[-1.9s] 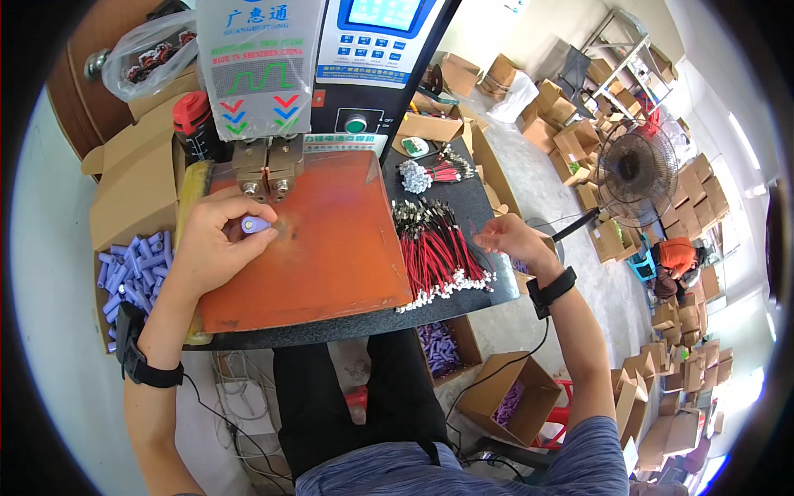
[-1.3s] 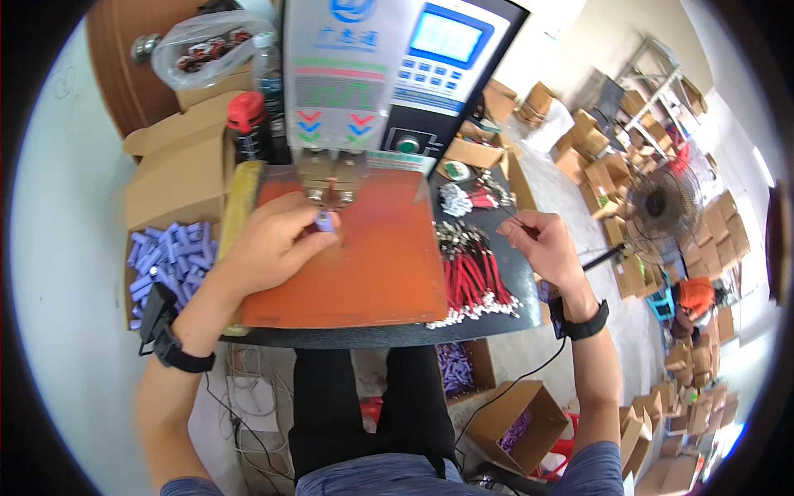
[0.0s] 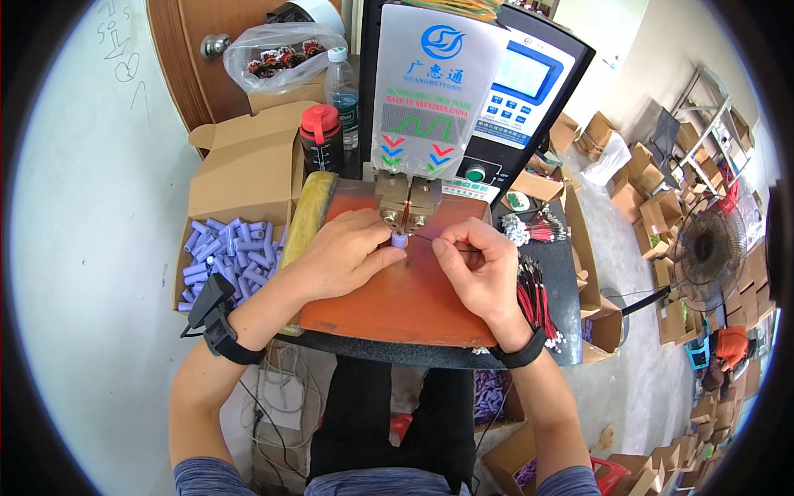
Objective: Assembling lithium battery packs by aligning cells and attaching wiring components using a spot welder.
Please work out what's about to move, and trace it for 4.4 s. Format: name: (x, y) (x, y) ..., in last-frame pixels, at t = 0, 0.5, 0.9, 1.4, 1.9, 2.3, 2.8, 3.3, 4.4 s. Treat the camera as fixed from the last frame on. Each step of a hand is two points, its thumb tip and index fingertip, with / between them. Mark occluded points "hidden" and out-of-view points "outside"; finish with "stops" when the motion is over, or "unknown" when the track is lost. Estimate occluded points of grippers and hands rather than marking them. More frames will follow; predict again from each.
left hand: (399, 256)/(393, 244) (396, 253)/(394, 244) (400, 257)/(391, 245) (399, 253)/(390, 241) (393, 247)/(384, 240) (398, 252)/(388, 243) (399, 250)/(392, 241) (395, 248)/(392, 238) (225, 274)/(263, 242)
right hand: (435, 243)/(441, 244) (434, 246)/(440, 251) (431, 245)/(436, 249) (437, 238)/(444, 228) (432, 239)/(435, 233) (424, 238)/(428, 234) (419, 239)/(425, 236) (417, 239)/(423, 236) (427, 244)/(428, 242)

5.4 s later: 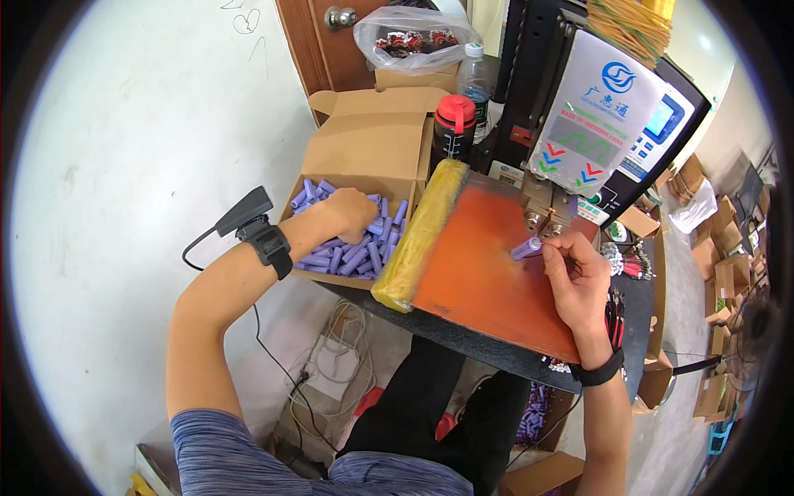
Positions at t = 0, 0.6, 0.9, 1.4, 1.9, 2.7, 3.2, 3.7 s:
purple battery cell: (526, 248) (523, 248) (526, 250) (527, 248) (579, 326) (622, 413) hidden hidden
red and black wire lead: (547, 244) (542, 242) (545, 243) hidden hidden (635, 414) hidden hidden
handful of purple battery cells: hidden (355, 199) (364, 195) (486, 205) (467, 217) stops
left hand: (346, 233)/(357, 223) (372, 219)/(372, 202) (387, 205)/(387, 196) (505, 237)/(503, 217) (473, 230)/(484, 199) (489, 242)/(490, 221) (478, 237)/(485, 214) (484, 240)/(489, 218)
right hand: (545, 249)/(546, 247) (545, 248)/(545, 247) (547, 248)/(548, 247) (545, 248)/(546, 244) (521, 241)/(529, 242) (633, 418)/(634, 415) (605, 343)/(611, 347) (616, 338)/(619, 336)

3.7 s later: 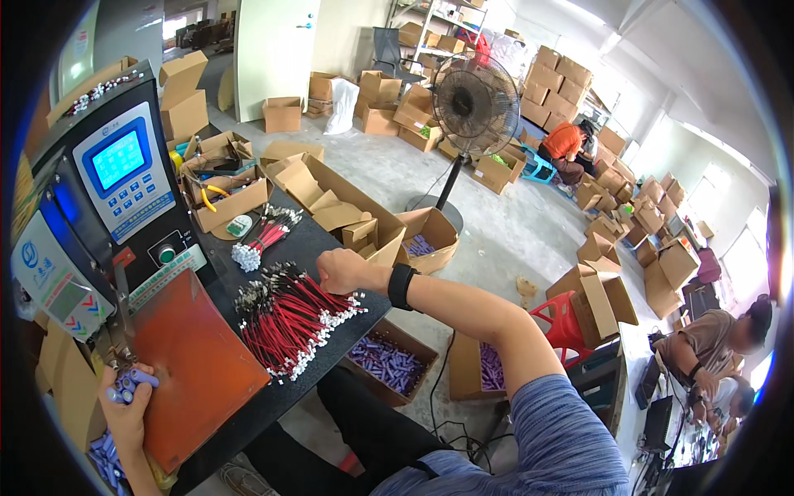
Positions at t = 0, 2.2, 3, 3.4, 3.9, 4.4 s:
handful of purple battery cells: (129, 384) (147, 377) (147, 373) (145, 374) (145, 374) (134, 374)
purple battery cell: hidden (169, 355) (171, 351) (168, 352) (168, 353) (165, 372)
left hand: (146, 385)/(134, 366) (164, 377)/(151, 351) (165, 375)/(152, 354) (164, 375)/(151, 349) (163, 373)/(150, 349) (153, 368)/(147, 365)
right hand: (325, 284)/(328, 279) (163, 340)/(163, 337) (165, 346)/(161, 343) (160, 351)/(161, 346) (161, 352)/(161, 347) (165, 340)/(161, 330)

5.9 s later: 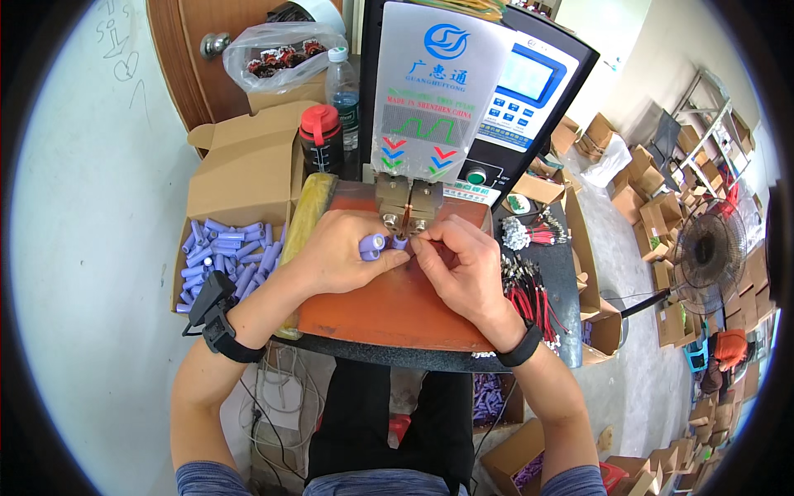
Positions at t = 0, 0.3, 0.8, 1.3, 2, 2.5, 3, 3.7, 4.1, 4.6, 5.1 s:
handful of purple battery cells: (372, 246) (370, 248) (367, 245) (360, 242) (357, 242) (371, 244) (373, 248) (367, 245) (367, 246) (368, 247) (354, 226)
purple battery cell: (399, 243) (403, 247) (454, 258) (533, 395) hidden hidden hidden hidden hidden hidden hidden
red and black wire lead: (418, 238) (421, 237) (486, 263) hidden hidden hidden hidden hidden hidden hidden hidden
purple battery cell: hidden hidden hidden hidden (386, 247) (397, 247) (403, 245) (400, 244) (399, 245) (400, 244) (388, 241)
red and black wire lead: hidden hidden hidden hidden (556, 289) (550, 248) (441, 231) (434, 240) (432, 241) (434, 242) (423, 241)
left hand: (405, 263)/(386, 255) (398, 263)/(390, 249) (386, 265)/(392, 248) (379, 259)/(383, 246) (384, 258)/(389, 248) (392, 262)/(394, 241) (394, 264)/(398, 243) (390, 257)/(399, 238) (389, 259)/(398, 236) (390, 257)/(400, 236) (385, 236)/(384, 217)
right hand: (417, 242)/(425, 240) (423, 240)/(427, 236) (478, 260)/(478, 258) (574, 369)/(576, 362) (569, 299)/(568, 295) (547, 257)/(550, 260) (433, 232)/(433, 232) (420, 245)/(425, 240) (418, 245)/(423, 240) (418, 248)/(425, 240) (435, 247)/(432, 229)

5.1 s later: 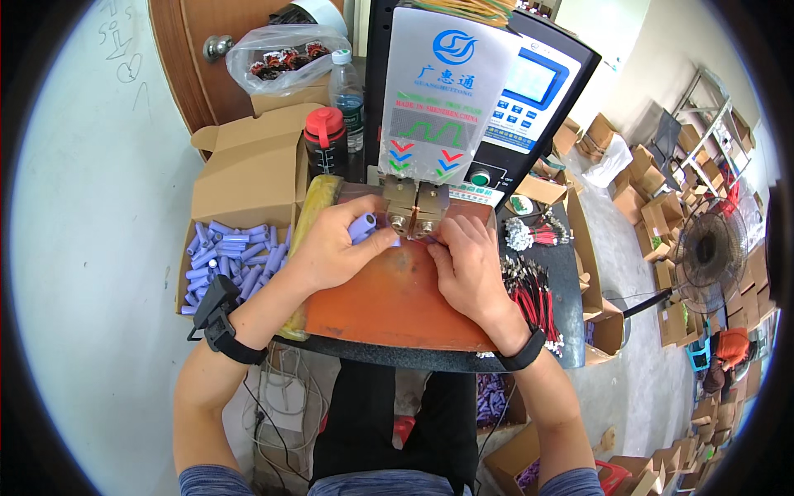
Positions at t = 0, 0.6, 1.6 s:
handful of purple battery cells: (361, 227) (376, 252) (380, 256)
red and black wire lead: (428, 242) (421, 256) (448, 251)
left hand: (392, 237)/(390, 218) (406, 264)/(403, 247) (410, 269)/(408, 243)

